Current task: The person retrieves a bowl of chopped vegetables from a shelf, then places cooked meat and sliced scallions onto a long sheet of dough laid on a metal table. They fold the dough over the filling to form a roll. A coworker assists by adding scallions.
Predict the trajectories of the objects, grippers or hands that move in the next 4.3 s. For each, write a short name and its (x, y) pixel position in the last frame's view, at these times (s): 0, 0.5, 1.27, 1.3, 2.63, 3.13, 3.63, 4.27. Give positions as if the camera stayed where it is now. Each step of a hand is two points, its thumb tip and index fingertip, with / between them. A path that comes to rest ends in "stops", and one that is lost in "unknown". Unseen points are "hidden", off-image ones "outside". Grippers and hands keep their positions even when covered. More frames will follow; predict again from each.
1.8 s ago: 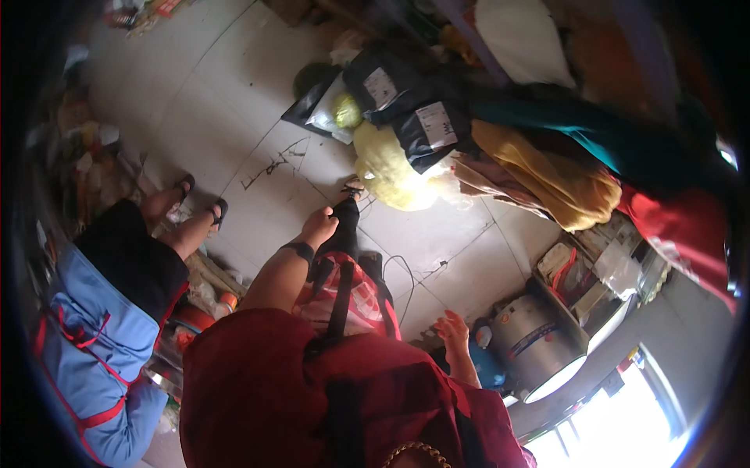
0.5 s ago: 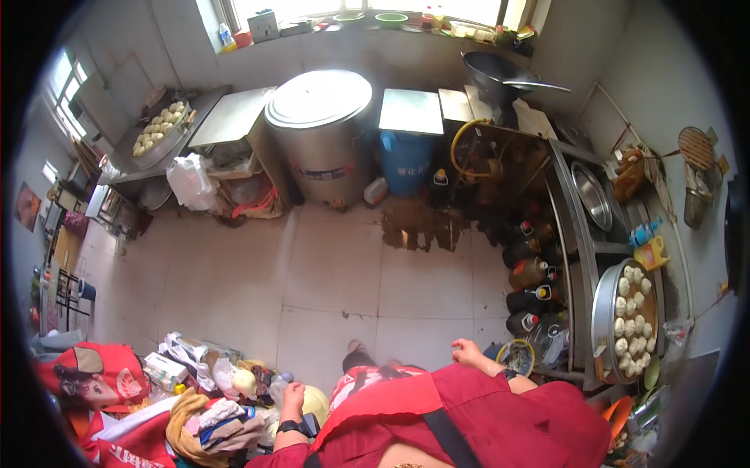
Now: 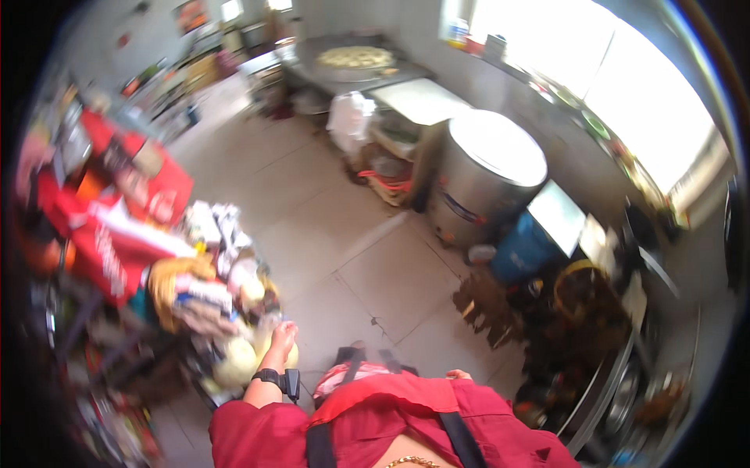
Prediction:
steel bowl of chopped vegetables: hidden (53, 315) (53, 315) (53, 315) (55, 317) (55, 332) (64, 391) (93, 431)
left hand: (296, 329)/(295, 324) outside outside outside outside (99, 443)/(103, 442) unknown
right hand: (446, 379)/(447, 373) (365, 321)/(353, 310) (153, 407)/(151, 400) (145, 407)/(144, 400) (59, 324)/(63, 325) (65, 344)/(67, 341) (75, 398)/(75, 395) (94, 423)/(98, 421)

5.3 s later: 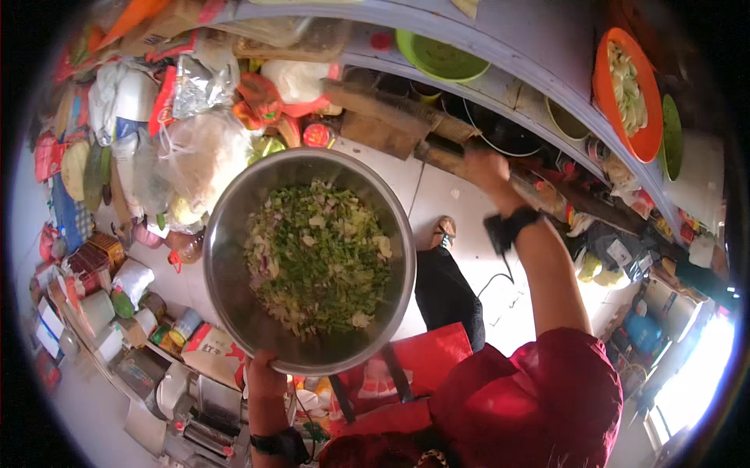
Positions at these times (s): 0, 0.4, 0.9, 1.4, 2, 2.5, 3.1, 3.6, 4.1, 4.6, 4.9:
steel bowl of chopped vegetables: (309, 260) (339, 239) (412, 175) (411, 190) (412, 195) (402, 194) (401, 194) (409, 184) (411, 179) (396, 172) (387, 167)
flattened brown cardboard sheet: (412, 124) (446, 192) (477, 199) stops
long-handled metal ladle: hidden hidden (526, 135) (512, 145) (514, 159) (477, 162) (488, 157) (528, 132) (535, 137) hidden hidden
left hand: (271, 354)/(269, 342) (287, 327)/(284, 314) (344, 209)/(342, 191) (350, 194)/(350, 180) (362, 192)/(363, 180) (364, 191)/(365, 177) (361, 192)/(364, 179) (360, 195)/(359, 180) (353, 196)/(352, 181) (356, 202)/(360, 187) (358, 199)/(361, 180)
right hand: (470, 173)/(468, 159) (451, 250)/(448, 247) (535, 145)/(543, 140) (538, 175)/(546, 172) (544, 223)/(550, 219) (532, 237)/(535, 228) (534, 225)/(541, 218) (548, 160)/(557, 156) (541, 152)/(546, 143) (408, 78)/(410, 77) (412, 82)/(412, 81)

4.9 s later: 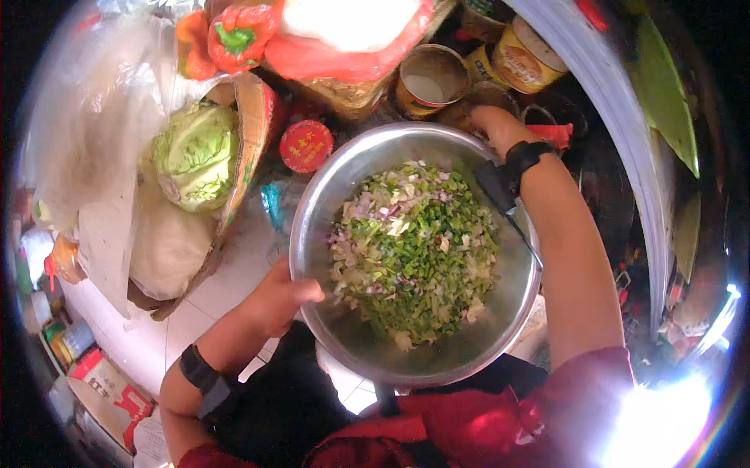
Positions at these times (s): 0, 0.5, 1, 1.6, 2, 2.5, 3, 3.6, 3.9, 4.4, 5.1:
steel bowl of chopped vegetables: (415, 254) (406, 248) (401, 247) (410, 253) (410, 255) (399, 251) (406, 252) (410, 256) (416, 253) (422, 242) (424, 240)
left hand: (319, 293)/(336, 251) (321, 289)/(343, 244) (321, 286)/(338, 239) (318, 288)/(329, 254) (325, 287)/(334, 255) (335, 294)/(346, 255) (328, 292)/(341, 253) (330, 288)/(338, 253) (330, 289)/(335, 260) (333, 275)/(334, 246) (331, 270)/(332, 239)
right hand: (472, 117)/(468, 116) (486, 123)/(484, 123) (488, 125)/(484, 123) (472, 173)/(454, 159) (461, 170)/(454, 160) (433, 96)/(437, 93) (437, 108)/(431, 111) (464, 253)/(431, 237) (451, 268)/(433, 255) (634, 17)/(640, 40) unknown

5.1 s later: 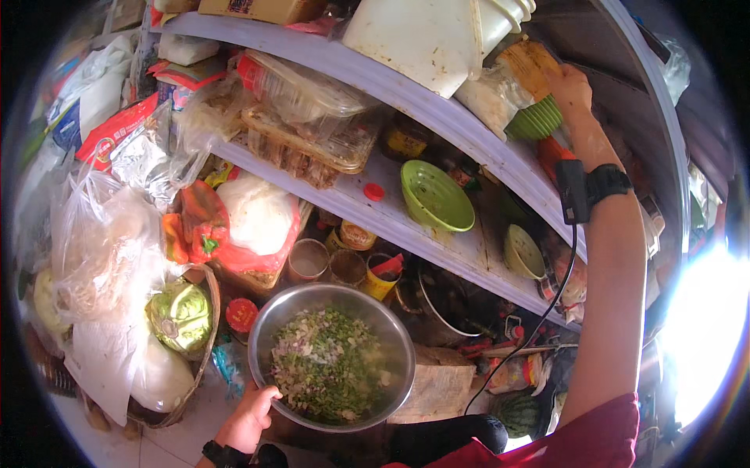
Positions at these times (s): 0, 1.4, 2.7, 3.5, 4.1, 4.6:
yellow seasoning bag: (529, 69) (544, 119) (516, 94) (539, 100) (546, 102) (551, 104)
right hand: (546, 69)/(558, 64) (531, 120)/(525, 113) (524, 92)/(518, 92) (569, 92)/(557, 90) (395, 340)/(375, 327) (579, 88)/(578, 87)

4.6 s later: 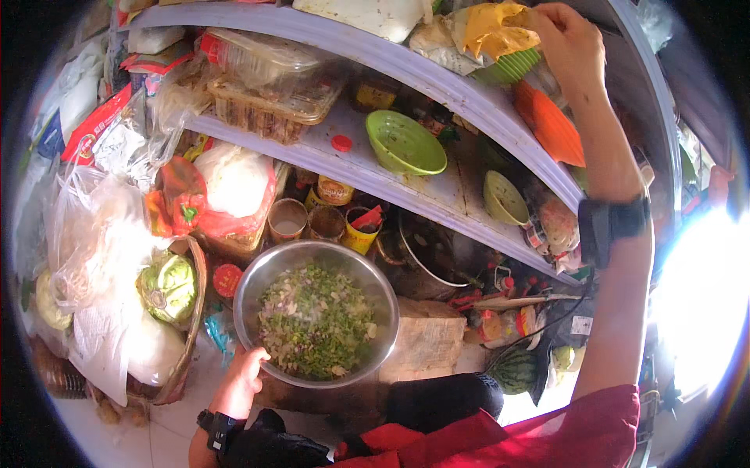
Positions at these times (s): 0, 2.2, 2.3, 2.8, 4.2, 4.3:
right hand: (534, 21)/(535, 21) (477, 99)/(472, 88) (408, 208)/(404, 186) (306, 314)/(311, 284) (394, 315)/(394, 303) (396, 315)/(396, 303)

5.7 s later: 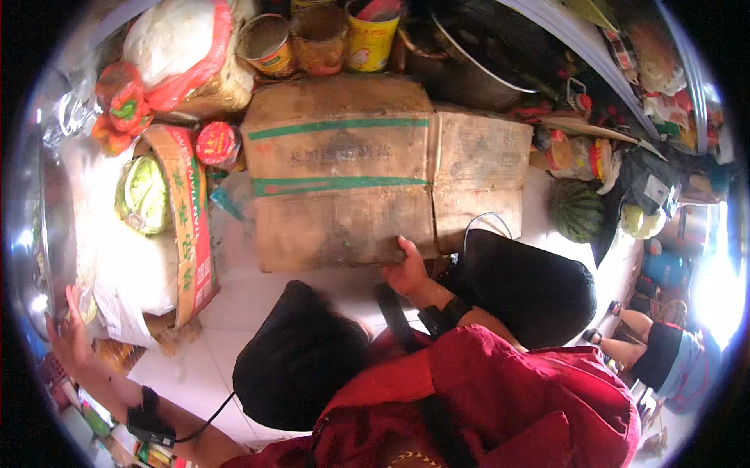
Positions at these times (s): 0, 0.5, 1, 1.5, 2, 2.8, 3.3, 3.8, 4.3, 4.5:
steel bowl of chopped vegetables: (41, 240) (48, 234) (42, 227) (40, 229) (41, 230) (36, 235) (38, 233) (42, 236) (58, 276) (60, 281)
flattened brown cardboard sheet: (384, 175) (406, 168) (381, 50) (371, 35) (384, 35) (318, 56) stops
left hand: (54, 309)/(69, 297) (55, 308)/(66, 295) (56, 310)/(55, 299) (55, 308)/(60, 296) (54, 309)/(60, 296) (51, 308)/(61, 297) (52, 317)/(58, 294) (60, 316)/(69, 295) (70, 309)/(80, 293) (73, 309)/(81, 290)
right hand: (402, 237)/(389, 242) (547, 169)/(526, 171) (491, 4)/(457, 24) (467, 0)/outside outside (417, 31)/(401, 16) (267, 74)/(240, 66) (206, 135)/(175, 134) (392, 134)/(365, 119) (444, 250)/(423, 237)

